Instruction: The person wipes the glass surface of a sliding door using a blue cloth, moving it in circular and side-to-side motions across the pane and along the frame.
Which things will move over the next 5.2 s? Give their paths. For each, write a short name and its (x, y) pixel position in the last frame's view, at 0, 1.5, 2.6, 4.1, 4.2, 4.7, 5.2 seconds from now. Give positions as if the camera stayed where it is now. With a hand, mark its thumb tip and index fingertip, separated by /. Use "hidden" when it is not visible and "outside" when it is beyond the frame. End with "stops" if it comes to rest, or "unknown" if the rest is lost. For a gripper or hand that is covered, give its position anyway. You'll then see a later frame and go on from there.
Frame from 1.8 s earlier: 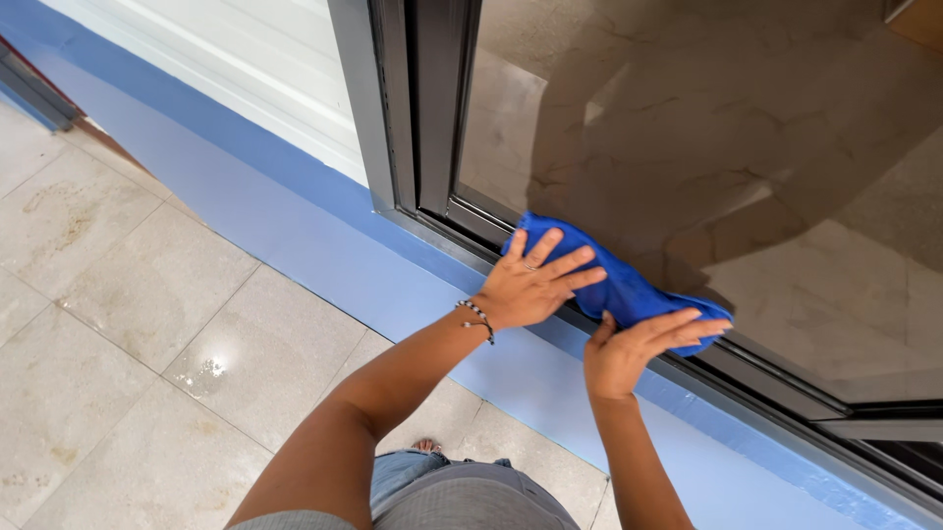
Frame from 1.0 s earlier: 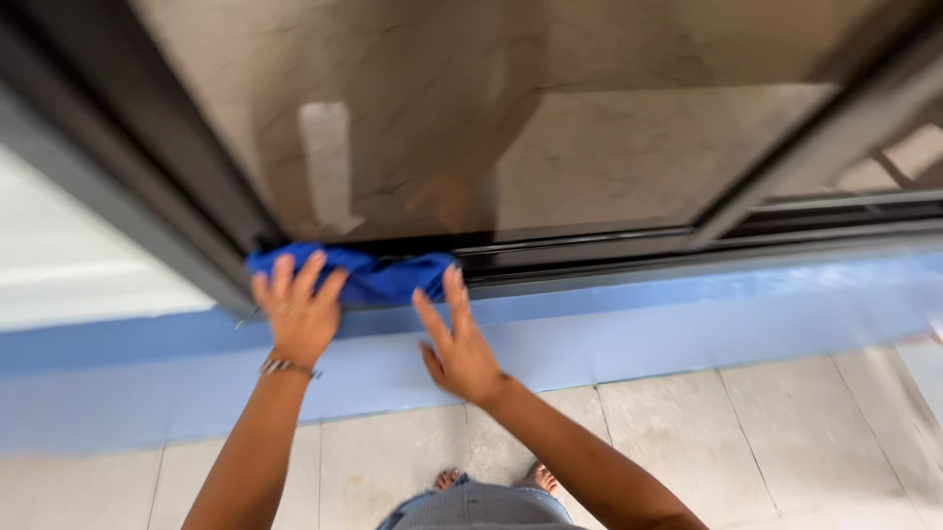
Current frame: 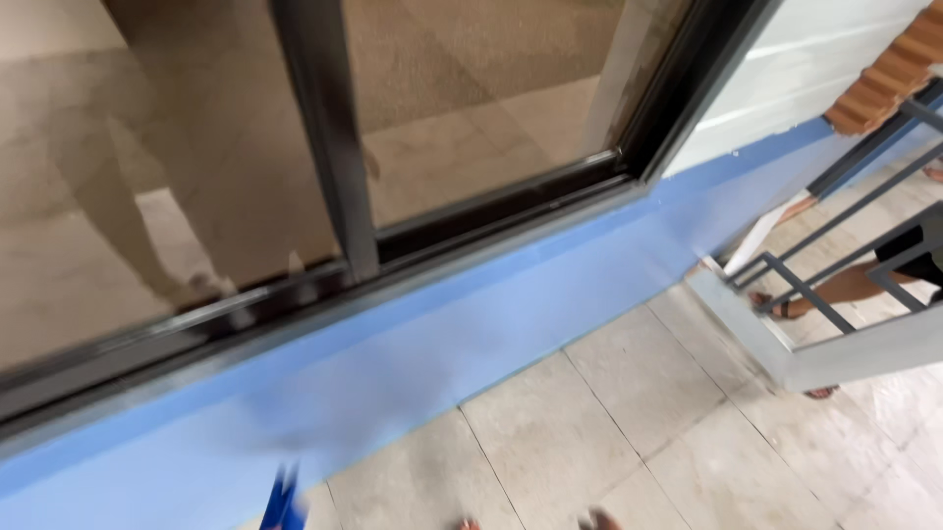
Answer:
blue microfiber cloth: (284, 503) (583, 309) (580, 317) (488, 273) (506, 246) (545, 199) (536, 201)
left hand: (315, 474)/(327, 478) (564, 289)/(559, 288) (570, 312)/(544, 283) (508, 257)/(499, 244) (518, 241)/(515, 229) (555, 182)/(550, 158) (547, 179)/(535, 152)
right hand: (561, 498)/(576, 493) (601, 325)/(602, 332) (599, 337)/(587, 330) (520, 272)/(511, 261) (517, 280)/(510, 280) (513, 272)/(485, 316) (501, 291)/(491, 306)

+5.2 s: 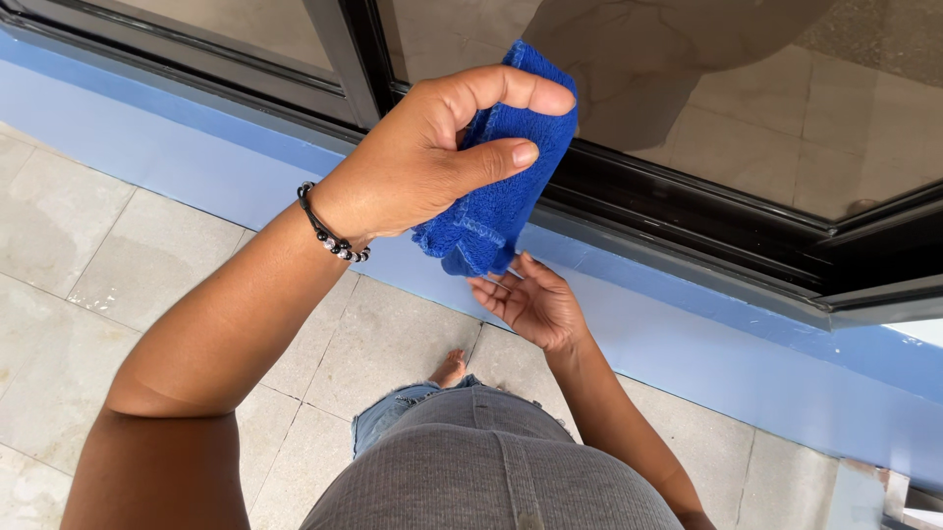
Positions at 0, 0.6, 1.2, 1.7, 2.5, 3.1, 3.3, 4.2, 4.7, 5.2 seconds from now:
blue microfiber cloth: (501, 174) (485, 187) (507, 184) (508, 197) (497, 233) (521, 216) (528, 208) (522, 145) (497, 119) (516, 126)
left hand: (536, 157)/(565, 110) (500, 161)/(527, 108) (498, 149)/(525, 99) (480, 169)/(508, 123) (419, 207)/(439, 171) (413, 195)/(414, 170) (417, 187)/(390, 120) (415, 112)/(413, 98) (509, 143)/(430, 91) (473, 128)/(454, 102)
right hand: (522, 263)/(504, 268) (547, 285)/(544, 282) (605, 300)/(598, 298) (602, 312)/(594, 296) (616, 287)/(614, 230) (646, 266)/(664, 230) (652, 250)/(669, 214) (641, 174)/(651, 172) (498, 161)/(585, 141) (532, 150)/(616, 151)

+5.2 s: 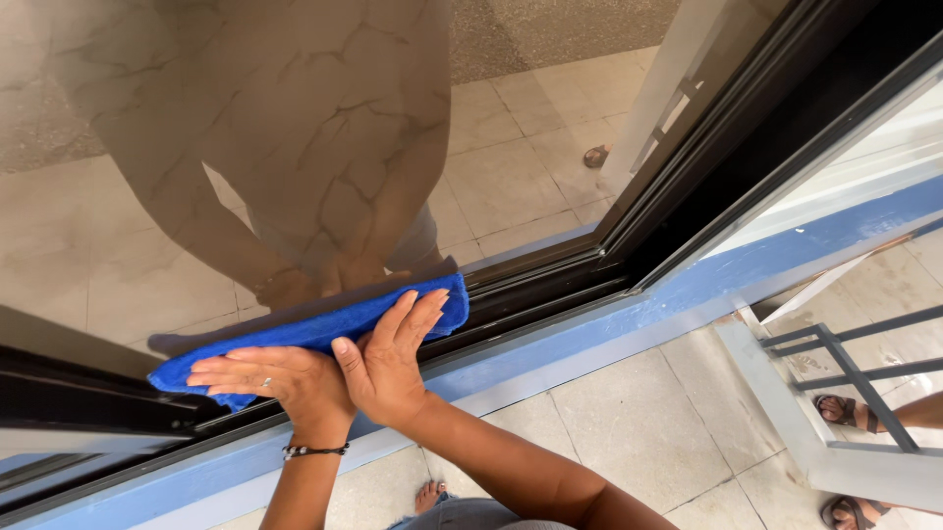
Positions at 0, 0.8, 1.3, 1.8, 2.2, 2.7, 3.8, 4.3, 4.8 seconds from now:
blue microfiber cloth: (312, 336) (498, 267) (516, 228) (393, 270) (266, 312) (274, 285) (521, 211) (525, 181) (368, 225)
left hand: (271, 357)/(231, 360) (468, 274)/(429, 275) (538, 238)/(437, 221) (417, 289)/(291, 262) (316, 317)/(102, 319) (277, 281)/(124, 282) (512, 208)/(449, 175) (507, 179)/(438, 136) (350, 240)/(228, 201)
right hand: (342, 348)/(414, 300) (497, 274)/(568, 228) (512, 240)/(597, 183) (386, 309)/(479, 230) (259, 355)/(352, 261) (265, 298)/(387, 232) (526, 208)/(609, 159) (512, 189)/(616, 124) (338, 236)/(458, 157)

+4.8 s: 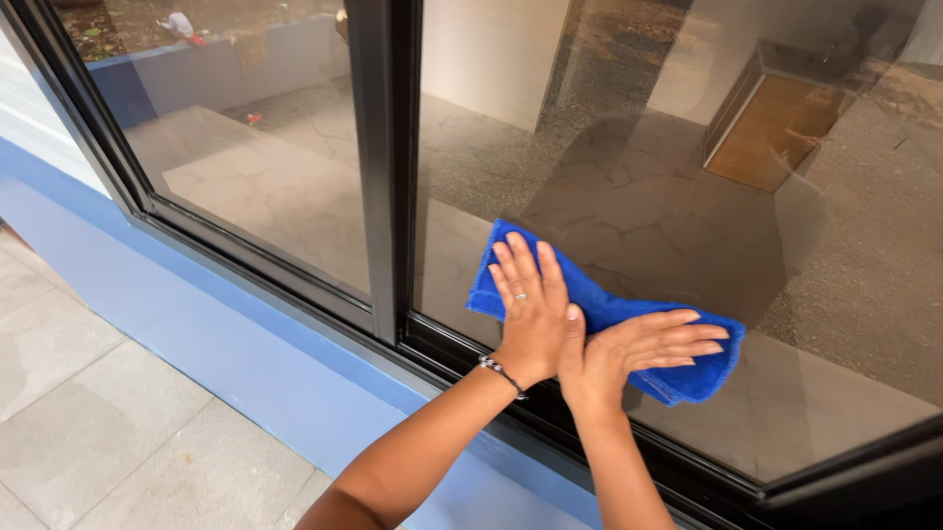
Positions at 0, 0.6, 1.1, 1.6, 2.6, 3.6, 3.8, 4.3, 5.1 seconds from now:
blue microfiber cloth: (601, 315) (526, 285) (574, 281) (751, 351) (733, 389) (746, 364) (751, 366) (806, 332) (633, 261)
left hand: (580, 318)/(546, 249) (506, 283)/(472, 221) (579, 270)/(513, 212) (690, 325)/(693, 276) (642, 332)/(646, 322) (673, 335)/(685, 306) (680, 348)/(695, 311) (762, 344)/(742, 255) (594, 281)/(573, 196)
right hand: (579, 308)/(696, 317) (503, 272)/(605, 278) (569, 284)/(695, 300) (751, 354)/(899, 380) (871, 433)/(887, 416) (781, 394)/(838, 389) (755, 365)/(884, 381) (811, 339)/outside (629, 262)/(753, 266)

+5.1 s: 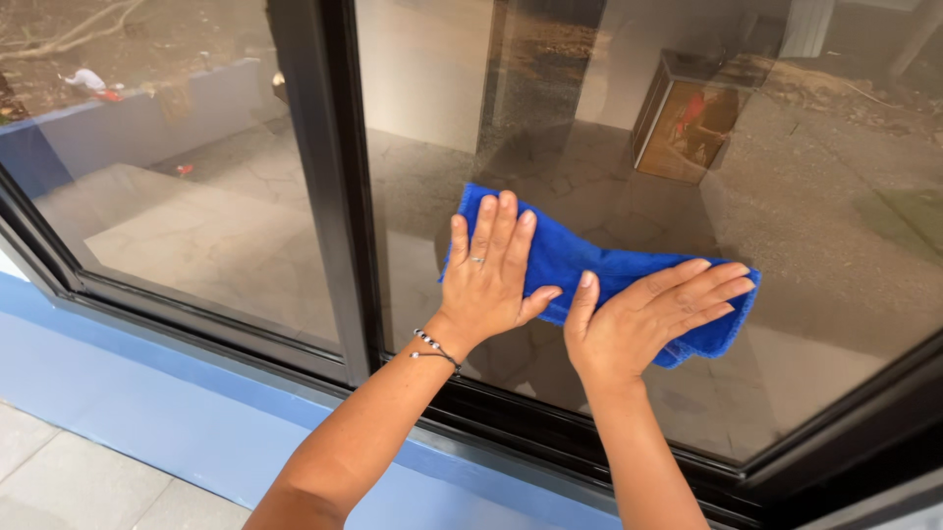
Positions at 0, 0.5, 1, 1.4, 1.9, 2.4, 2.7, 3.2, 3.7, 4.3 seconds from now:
blue microfiber cloth: (597, 275) (505, 258) (510, 219) (584, 232) (765, 275) (844, 227) (845, 225) (711, 196) (532, 165) (550, 111)
left hand: (563, 299)/(530, 219) (483, 276)/(434, 198) (495, 244)/(437, 158) (565, 262)/(508, 175) (730, 299)/(710, 224) (788, 248)/(781, 166) (795, 264)/(794, 165) (658, 231)/(652, 136) (496, 196)/(459, 107) (514, 139)/(471, 41)
right hand: (593, 277)/(707, 267) (502, 266)/(608, 259) (509, 226)/(622, 201) (583, 245)/(715, 217) (759, 287)/(938, 269) (833, 240)/outside (836, 239)/outside (696, 202)/(850, 167) (521, 164)/(629, 117) (532, 125)/(659, 57)

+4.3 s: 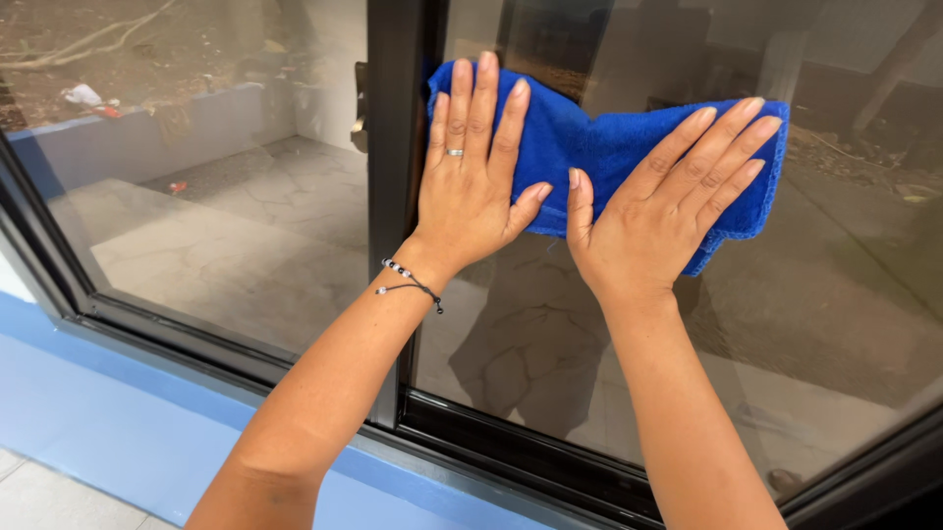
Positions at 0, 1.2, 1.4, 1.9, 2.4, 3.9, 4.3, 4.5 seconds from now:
blue microfiber cloth: (597, 166) outside outside outside (779, 34) outside outside outside
left hand: (557, 190)/(522, 98) (927, 190)/outside outside (893, 153)/outside (711, 78)/outside (934, 77)/outside outside outside
right hand: (579, 179)/(707, 123) outside outside outside (760, 64)/outside outside outside outside

